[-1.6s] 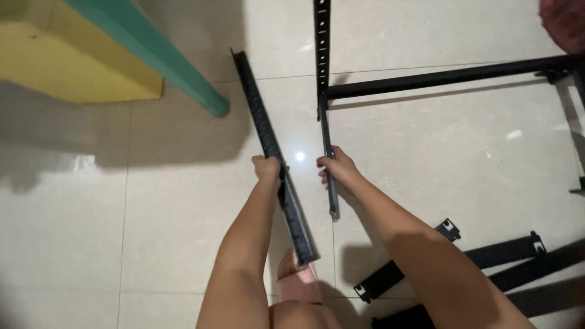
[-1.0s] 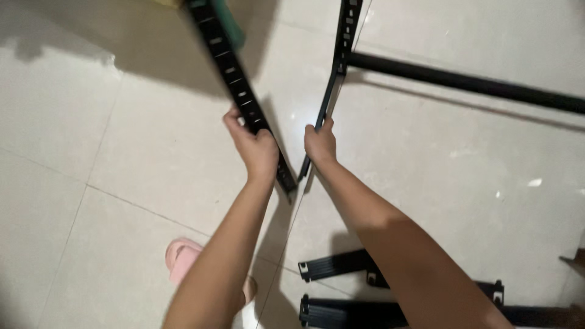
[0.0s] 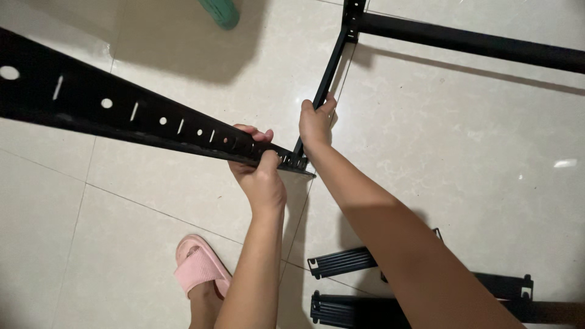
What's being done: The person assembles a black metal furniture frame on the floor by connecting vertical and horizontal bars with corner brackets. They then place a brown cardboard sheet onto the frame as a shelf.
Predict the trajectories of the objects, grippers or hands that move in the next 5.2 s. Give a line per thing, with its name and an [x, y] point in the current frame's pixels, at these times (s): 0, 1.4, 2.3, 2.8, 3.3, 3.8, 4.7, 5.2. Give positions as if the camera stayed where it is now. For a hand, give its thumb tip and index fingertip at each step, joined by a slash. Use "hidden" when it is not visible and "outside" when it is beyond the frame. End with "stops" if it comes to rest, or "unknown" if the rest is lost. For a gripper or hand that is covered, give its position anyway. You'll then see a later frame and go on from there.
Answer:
black perforated upright post: [155, 119] [166, 147] [155, 190] [163, 185] [153, 145] [155, 128] [155, 110] [172, 97]
partly assembled black metal frame: [452, 39] [459, 32] [452, 41] [452, 41] [458, 49] [457, 55] [428, 49] [319, 72]
left hand: [274, 155]/[252, 131] [272, 160]/[251, 134] [281, 170]/[263, 152] [279, 175]/[260, 155] [254, 153]/[234, 138] [263, 153]/[243, 134] [264, 149]/[246, 130] [269, 145]/[249, 124]
right hand: [306, 105]/[330, 96] [307, 106]/[333, 91] [270, 99]/[268, 76] [269, 88]/[263, 70] [281, 118]/[312, 106] [288, 110]/[304, 105] [298, 112]/[318, 114] [299, 106]/[308, 108]

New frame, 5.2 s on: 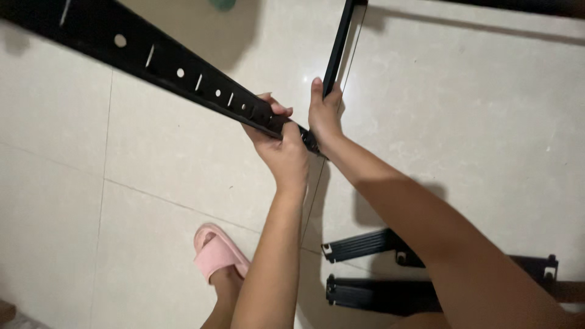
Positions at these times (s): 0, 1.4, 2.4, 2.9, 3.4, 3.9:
black perforated upright post: [183, 78] [181, 105] [190, 110] [186, 119] [173, 109] [164, 104]
partly assembled black metal frame: [340, 41] outside outside outside [475, 3] [484, 7]
left hand: [289, 125]/[267, 103] [265, 116]/[247, 108] [268, 115]/[253, 111] [270, 120]/[254, 113] [273, 122]/[257, 115] [268, 121]/[252, 114]
right hand: [319, 82]/[327, 85] [315, 90]/[332, 99] [320, 89]/[332, 100] [323, 91]/[331, 103] [312, 98]/[326, 103] [311, 89]/[312, 96]

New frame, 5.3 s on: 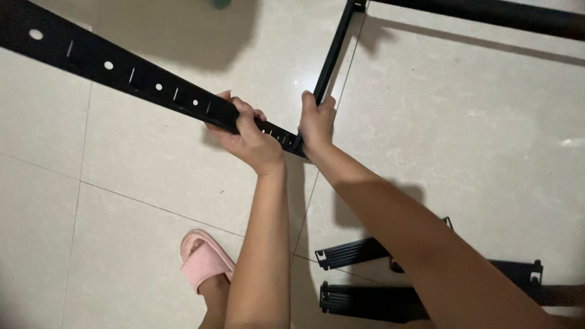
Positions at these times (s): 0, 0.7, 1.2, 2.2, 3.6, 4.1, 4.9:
black perforated upright post: [157, 89] [153, 85] [142, 106] [155, 110] [162, 139] [131, 88] [191, 119]
partly assembled black metal frame: [466, 9] [467, 11] [475, 8] outside stops
left hand: [240, 107]/[226, 98] [253, 113]/[240, 104] [246, 120]/[231, 112] [280, 132]/[266, 125] [273, 129]/[260, 123] [284, 135]/[249, 122] [305, 177]/[248, 196]
right hand: [305, 95]/[312, 102] [304, 94]/[309, 101] [307, 91]/[315, 99] [310, 78]/[317, 51] [291, 87]/[298, 49] [306, 118]/[302, 79] [392, 260]/[391, 222]

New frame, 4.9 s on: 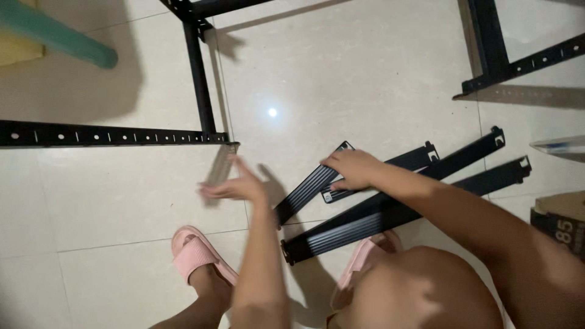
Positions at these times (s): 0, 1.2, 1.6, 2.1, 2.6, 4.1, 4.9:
black perforated upright post: [114, 136] [125, 89] [157, 88] [125, 86] [120, 85] [63, 88] [75, 113]
short black ribbed crossbar: [311, 186] [296, 135] stops
short black ribbed crossbar: [402, 164] [402, 164] [402, 164] [389, 145] [359, 149] stops
long black ribbed beam: [425, 176] [425, 176] [396, 173] [359, 156] [353, 151] [367, 100] [345, 81]
long black ribbed beam: [402, 212] [402, 212] [402, 212] [353, 164] [363, 162] [368, 189] [368, 189]
left hand: [236, 154]/[194, 187] [213, 103]/[165, 107] [226, 108]/[181, 106] [214, 118]/[191, 108] [210, 116]/[189, 103] [172, 96]/[155, 88] [161, 104]/[155, 95]
right hand: [334, 190]/[323, 161] [316, 204]/[317, 191] [335, 213]/[322, 201] [291, 167]/[285, 155] [298, 180]/[278, 161] [280, 123]/[271, 99] [256, 116]/[256, 116]

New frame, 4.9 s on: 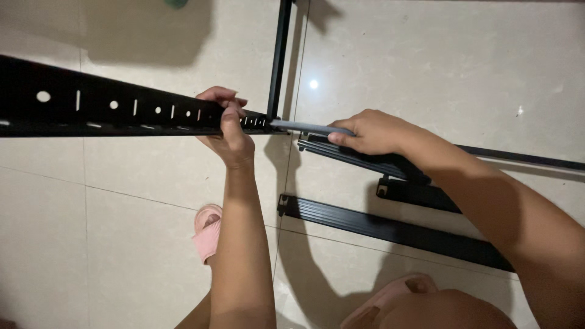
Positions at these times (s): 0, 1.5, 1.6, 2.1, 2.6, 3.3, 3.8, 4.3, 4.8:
black perforated upright post: [137, 110] [110, 117] [83, 118] [91, 140] [148, 83] [149, 101] [142, 108] [125, 113] [353, 232]
long black ribbed beam: [466, 151] [412, 143] [416, 152] [405, 116] [400, 112] [412, 127] [409, 146] [421, 143] [438, 164]
left hand: [232, 107]/[228, 94] [239, 111]/[241, 105] [237, 112]/[239, 107] [235, 127]/[227, 116] [232, 118]/[223, 114] [240, 123]/[228, 118] [244, 116]/[233, 112] [251, 114]/[241, 110] [320, 157]/[274, 165]
right hand: [328, 139]/[325, 133] [293, 145]/[284, 129] [293, 143]/[283, 125] [310, 128]/[271, 120] [311, 128]/[283, 121] [308, 130]/[284, 122] [305, 139]/[287, 125] [302, 135]/[279, 124] [367, 152]/[356, 118]

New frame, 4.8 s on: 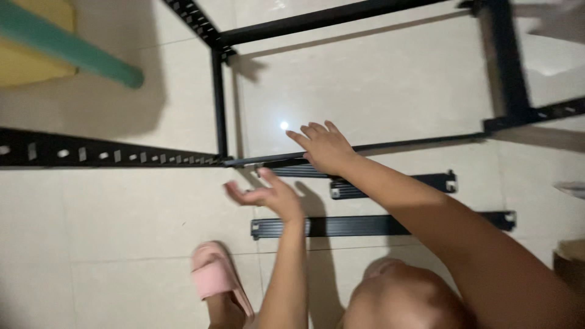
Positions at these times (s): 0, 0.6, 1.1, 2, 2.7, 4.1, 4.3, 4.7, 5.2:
partly assembled black metal frame: [343, 16] [343, 16] [332, 21] [331, 21] [339, 15] [344, 19] [369, 16] [398, 9] outside
long black ribbed beam: [361, 149] [349, 151] [368, 143] [358, 147] [356, 143] [377, 147] [389, 151] [406, 148] [409, 145]
left hand: [260, 164]/[225, 181] [420, 144]/[425, 133] [439, 134]/[448, 118] [468, 130]/[469, 117] [469, 120]/[469, 117] [408, 134]/[383, 150] [431, 136]/[404, 151] [450, 135]/[420, 150] [477, 117]/[462, 105]
right hand: [306, 156]/[288, 131] [501, 140]/[524, 133] [566, 89]/outside [549, 96]/outside [546, 92]/[573, 80] [538, 114]/[566, 109] [567, 124]/outside outside outside

